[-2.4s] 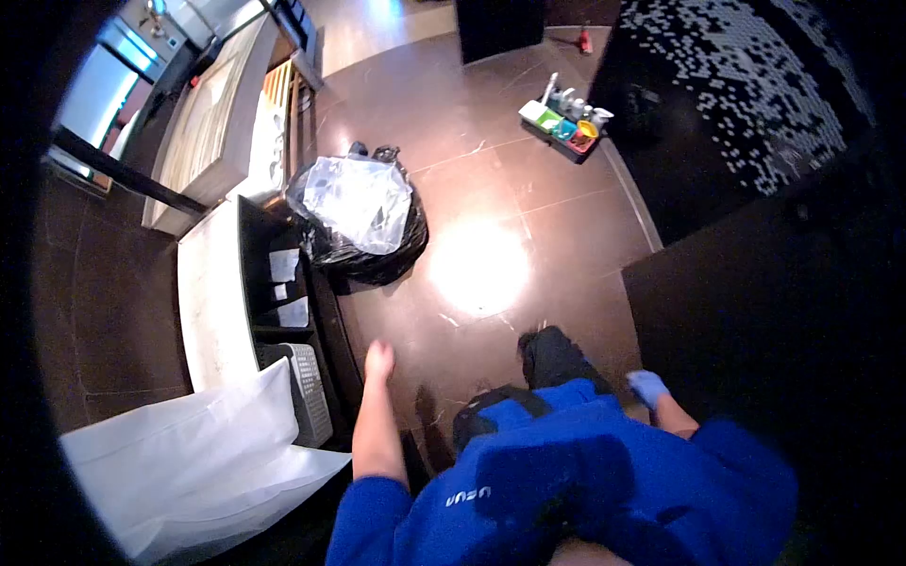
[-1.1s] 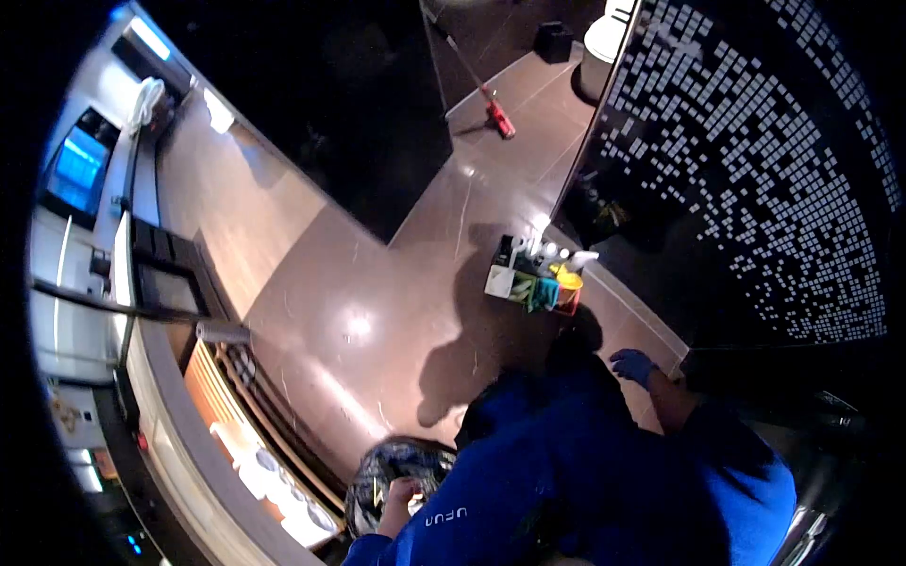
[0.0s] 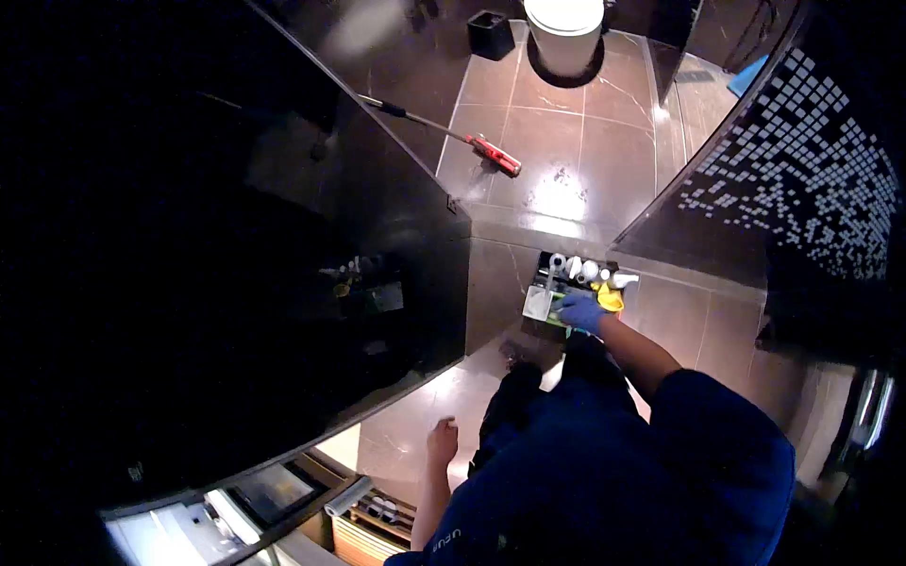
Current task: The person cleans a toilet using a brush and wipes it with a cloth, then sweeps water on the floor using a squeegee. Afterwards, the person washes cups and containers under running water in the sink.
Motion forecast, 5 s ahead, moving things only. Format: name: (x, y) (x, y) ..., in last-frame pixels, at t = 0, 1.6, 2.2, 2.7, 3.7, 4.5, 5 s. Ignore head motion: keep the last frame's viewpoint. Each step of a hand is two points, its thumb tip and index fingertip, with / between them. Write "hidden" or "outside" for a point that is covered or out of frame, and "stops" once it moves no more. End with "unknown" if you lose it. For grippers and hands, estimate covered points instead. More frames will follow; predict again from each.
red-headed squeegee mop: (478, 146) (447, 168) (459, 164) stops
white toilet brush: (545, 290) (545, 290) (545, 290) (545, 290) (550, 309) (555, 269) (546, 83)
left hand: (453, 426)/(453, 421) (347, 77)/(344, 83) (420, 82)/(421, 83) (662, 161)/(666, 159) (552, 279)/(554, 283) (558, 229)/(561, 228) (546, 43)/(549, 48)
right hand: (559, 317)/(556, 313) (646, 109)/(645, 110) (636, 51)/(637, 56) (558, 31)/(557, 36) (570, 136)/(553, 142) (593, 92)/(585, 94) (655, 26)/(652, 24)

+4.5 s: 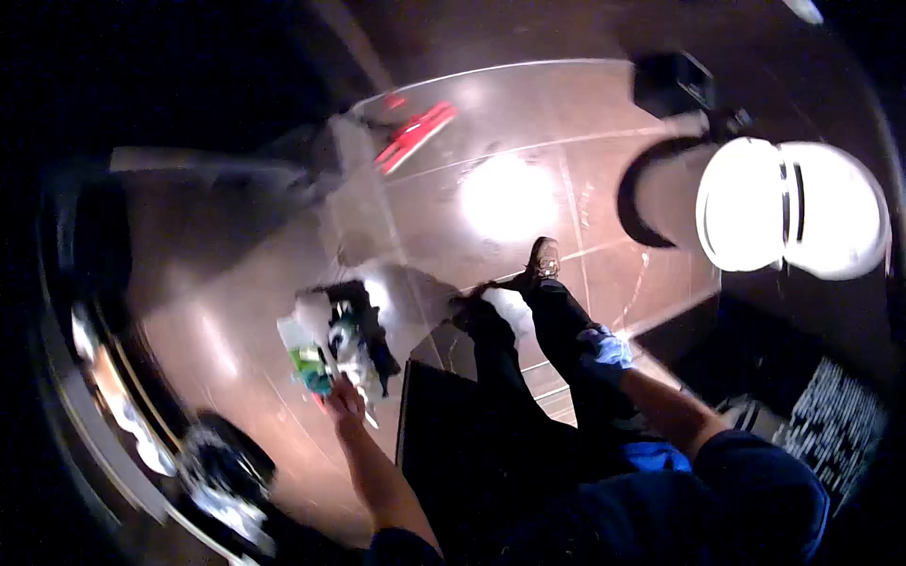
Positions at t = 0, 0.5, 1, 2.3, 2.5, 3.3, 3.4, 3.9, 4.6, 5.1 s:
white toilet brush: (326, 354) (694, 231) (706, 203) (728, 201) (740, 200) (752, 202) (743, 203) (742, 208) (747, 207) (757, 222)
left hand: (335, 379)/(341, 379) (677, 261)/(668, 264) (695, 205)/(693, 198) (723, 195)/(718, 192) (745, 200)/(740, 193) (756, 199)/(753, 193) (755, 204)/(750, 199) (756, 210)/(748, 206) (758, 206)/(755, 200) (762, 224)/(758, 215)
right hand: (586, 360)/(584, 338) (730, 390)/(734, 382) (768, 465)/(769, 462) (785, 443)/(782, 445) (788, 440)/(786, 440) (778, 452)/(775, 452) (780, 452)/(777, 452) (777, 453)/(772, 454) (776, 445)/(773, 448) (739, 340)/(741, 337)

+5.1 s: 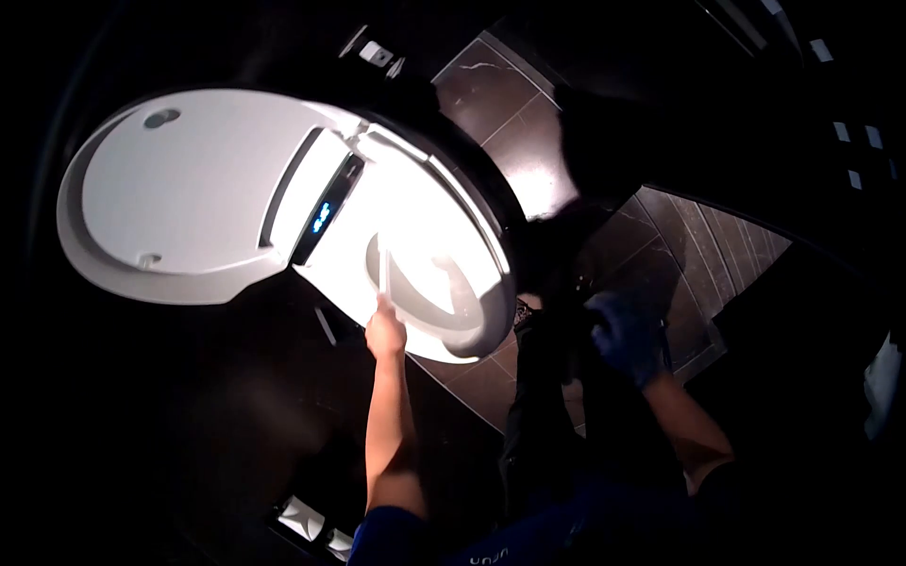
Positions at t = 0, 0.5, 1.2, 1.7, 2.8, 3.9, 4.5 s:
white toilet brush: (385, 259) (453, 312) (446, 297) (424, 292) (425, 281) (431, 263) (384, 299)
left hand: (395, 308)/(391, 307) (451, 367)/(440, 351) (471, 347)/(462, 336) (393, 389)/(396, 379) (324, 277)/(320, 272) (444, 284)/(442, 278) (385, 333)/(382, 328)
right hand: (607, 320)/(599, 301) (432, 177)/(437, 173) (450, 325)/(452, 306) (438, 318)/(440, 298) (435, 307)/(440, 298) (516, 418)/(517, 398) (591, 432)/(590, 420)

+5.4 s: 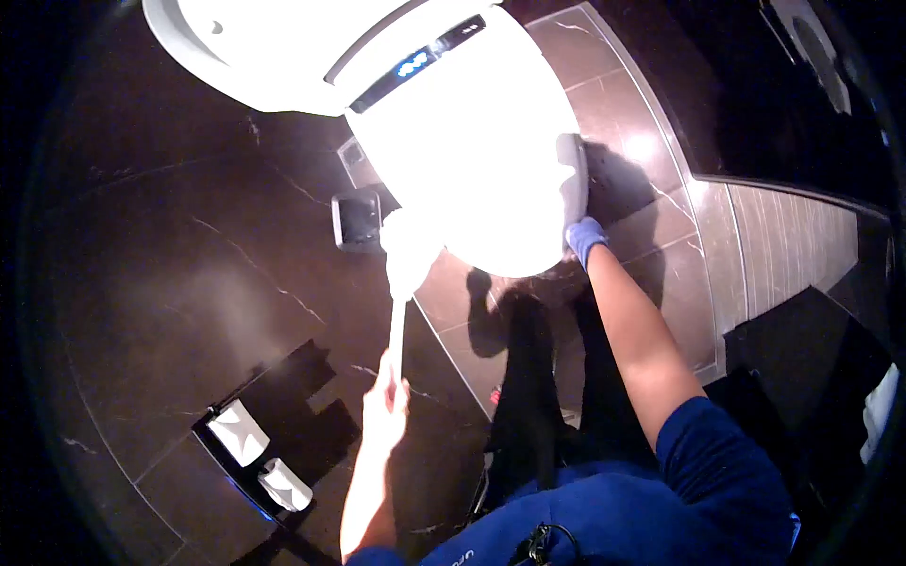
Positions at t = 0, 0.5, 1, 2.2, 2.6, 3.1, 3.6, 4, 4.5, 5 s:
white toilet brush: (402, 294) (396, 337) (392, 324) (416, 187) (490, 272) (325, 141) (237, 124) outside (499, 255) (489, 183)
white toilet seat: (481, 158) (455, 174) outside outside stops
left hand: (403, 383)/(388, 351) (394, 412)/(383, 386) (387, 408)/(377, 376) (410, 233)/(407, 208) (484, 317)/(471, 289) (364, 220)/(330, 195) (276, 235)/(248, 203) (339, 96)/(301, 57) (486, 293)/(482, 268) (492, 204)/(484, 189)
right hand: (569, 225)/(569, 224) (561, 225)/(563, 203) outside (618, 407)/(618, 397) (636, 409)/(634, 398) (642, 405)/(640, 397) (639, 408)/(636, 397) (634, 401)/(631, 393) (628, 406)/(625, 399) (611, 402)/(611, 397)

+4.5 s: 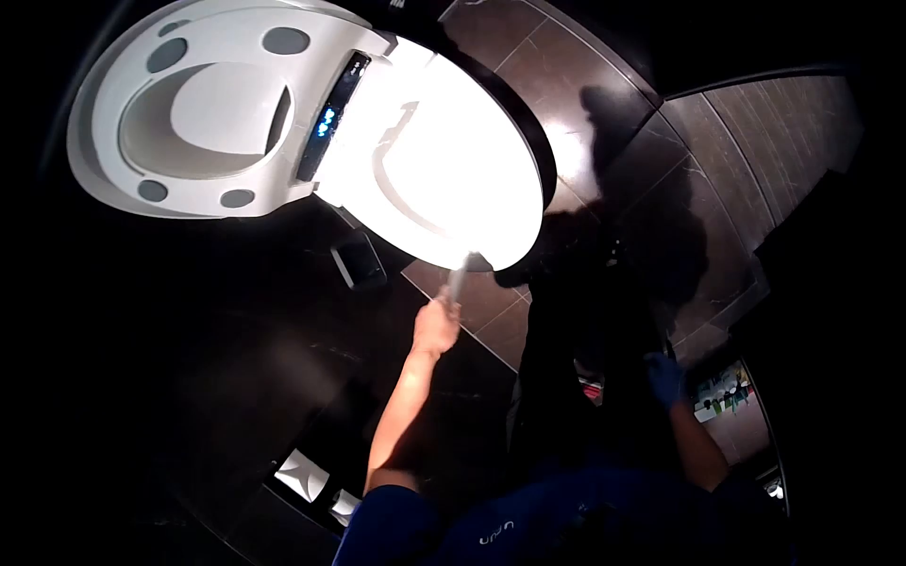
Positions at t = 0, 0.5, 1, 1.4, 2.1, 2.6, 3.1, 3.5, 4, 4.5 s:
white toilet brush: (460, 262) (449, 190) (402, 241) (383, 196) (376, 271) (521, 237) (441, 247) (432, 180) (412, 249) (370, 240)
left hand: (458, 301)/(449, 279) (457, 208)/(448, 197) (394, 288)/(388, 261) (389, 224)/(383, 227) (389, 320)/(392, 327) (517, 302)/(509, 290) (437, 275)/(436, 264) (449, 202)/(437, 193) (389, 297)/(390, 268) (368, 286)/(363, 270)
right hand: (651, 366)/(648, 359) (636, 364)/(635, 359) (636, 359)/(634, 350) (641, 351)/(637, 340) (668, 347)/(663, 338) (680, 358)/(678, 351) (622, 389)/(623, 382) (591, 407)/(591, 402) (579, 395)/(580, 387) (590, 420)/(592, 411)

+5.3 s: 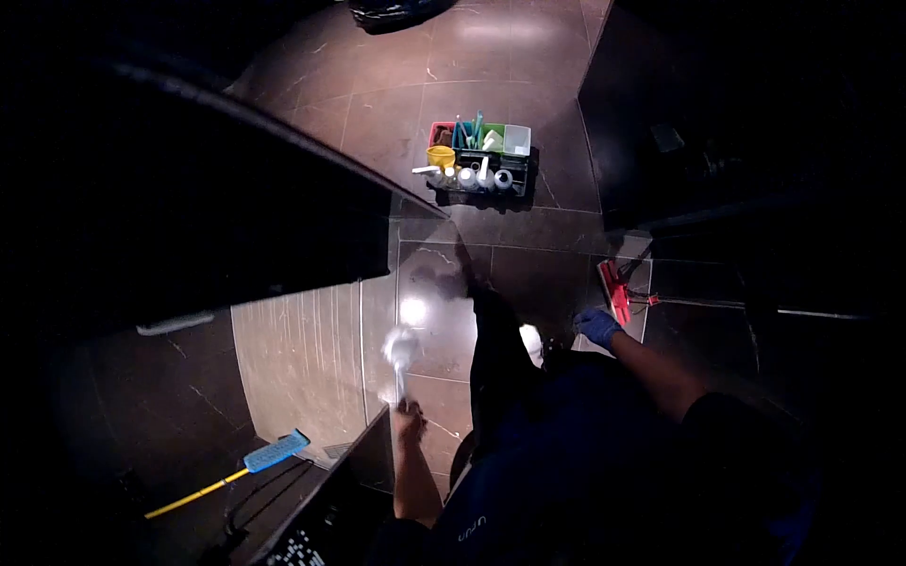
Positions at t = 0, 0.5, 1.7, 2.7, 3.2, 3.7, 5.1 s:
white toilet brush: (401, 368) (502, 154) (514, 145) (514, 145) hidden hidden hidden
brown cloth: (442, 136) (442, 136) (446, 127) (431, 371) outside outside outside
left hand: (415, 401)/(418, 401) (492, 180)/(486, 179) (452, 138)/(450, 140) (482, 385)/(459, 403) outside outside outside
right hand: (578, 327)/(577, 322) (554, 239)/(576, 220) (553, 185)/(570, 170) (453, 372)/(447, 372) (412, 563)/(416, 554) outside outside

